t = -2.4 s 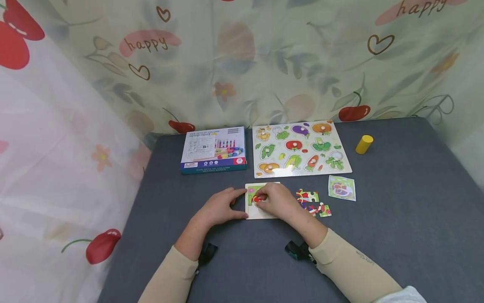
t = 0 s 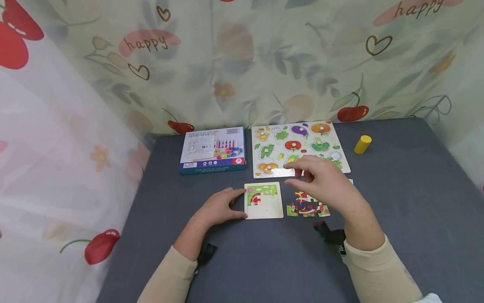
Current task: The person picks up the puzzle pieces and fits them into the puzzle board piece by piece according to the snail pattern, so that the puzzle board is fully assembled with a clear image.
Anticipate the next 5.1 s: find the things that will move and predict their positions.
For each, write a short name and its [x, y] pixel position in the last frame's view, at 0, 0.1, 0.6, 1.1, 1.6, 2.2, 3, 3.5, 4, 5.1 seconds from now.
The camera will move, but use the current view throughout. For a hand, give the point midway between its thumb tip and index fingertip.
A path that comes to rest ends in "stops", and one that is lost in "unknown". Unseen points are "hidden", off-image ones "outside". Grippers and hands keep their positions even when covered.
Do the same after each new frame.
red and yellow spiral jigsaw piece: [301, 196] [301, 196] [301, 196] [301, 196] [301, 196] [301, 195] [301, 195] [300, 193] [299, 181] [278, 186]
right hand: [284, 177] [288, 176] [300, 176] [303, 186] [298, 195] [296, 197] [297, 196] [296, 192] [298, 177] [273, 174]

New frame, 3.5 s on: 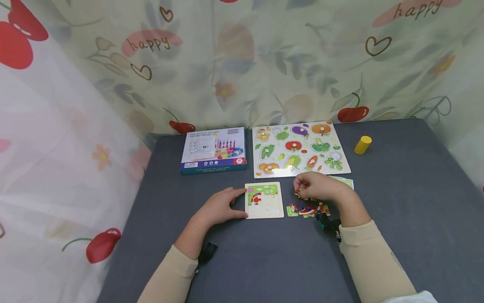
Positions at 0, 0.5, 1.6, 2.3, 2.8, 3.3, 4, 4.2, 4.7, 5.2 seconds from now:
red and yellow spiral jigsaw piece: [300, 193] [300, 180] [279, 185] [271, 187] [266, 195] [263, 197] stops
right hand: [297, 192] [298, 176] [273, 173] [269, 186] [267, 193] [264, 195] [263, 198] [263, 198] [263, 198] [266, 191]

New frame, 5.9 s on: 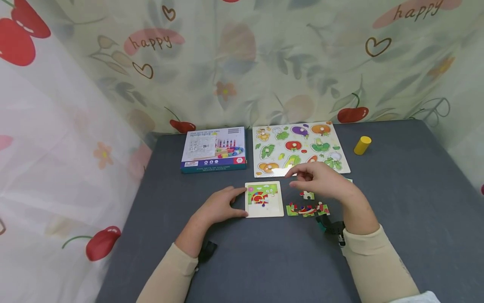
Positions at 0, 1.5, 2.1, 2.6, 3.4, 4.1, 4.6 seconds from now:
green and white jigsaw edge piece with red tab: [309, 195] [308, 194] [305, 184] [300, 173] [280, 186] [272, 198] [273, 199]
right hand: [287, 182] [307, 194] [304, 186] [301, 175] [281, 186] [274, 197] [274, 198]

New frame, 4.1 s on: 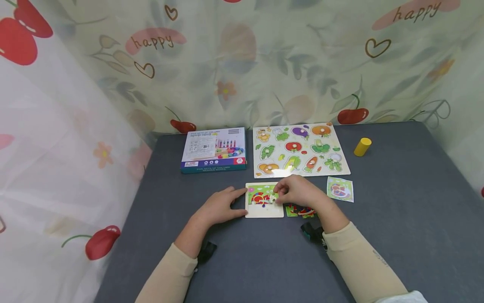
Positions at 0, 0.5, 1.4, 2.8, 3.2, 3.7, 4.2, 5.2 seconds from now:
mostly green jigsaw corner piece: [291, 210] [291, 210] [291, 210] [293, 208] [299, 197] [302, 180] [276, 191] [257, 203]
right hand: [274, 197] [274, 198] [284, 204] [293, 208] [301, 198] [304, 183] [279, 191] [257, 204]

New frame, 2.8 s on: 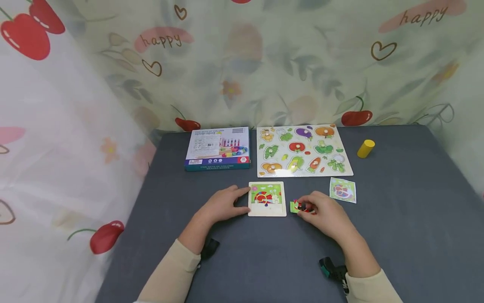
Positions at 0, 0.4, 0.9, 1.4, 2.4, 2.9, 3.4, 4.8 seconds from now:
mostly green jigsaw corner piece: [296, 207] [302, 196] [306, 180] [280, 189] [260, 202] [257, 206] stops
right hand: [296, 207] [304, 198] [307, 182] [283, 190] [260, 203] [258, 208] stops

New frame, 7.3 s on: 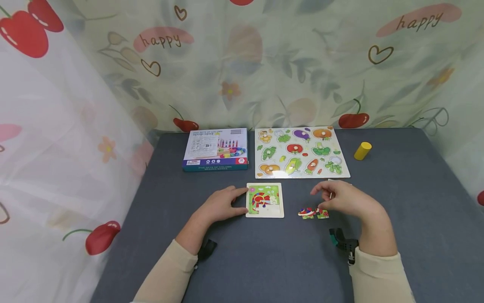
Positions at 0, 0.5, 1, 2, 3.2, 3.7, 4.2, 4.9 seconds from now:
jigsaw piece with purple, red and white stripes: [307, 213] [307, 212] [304, 208] [307, 187] [288, 191] [272, 200] [264, 204] [264, 207]
right hand: [311, 200] [308, 210] [305, 207] [310, 190] [291, 192] [276, 199] [270, 203] [269, 206]

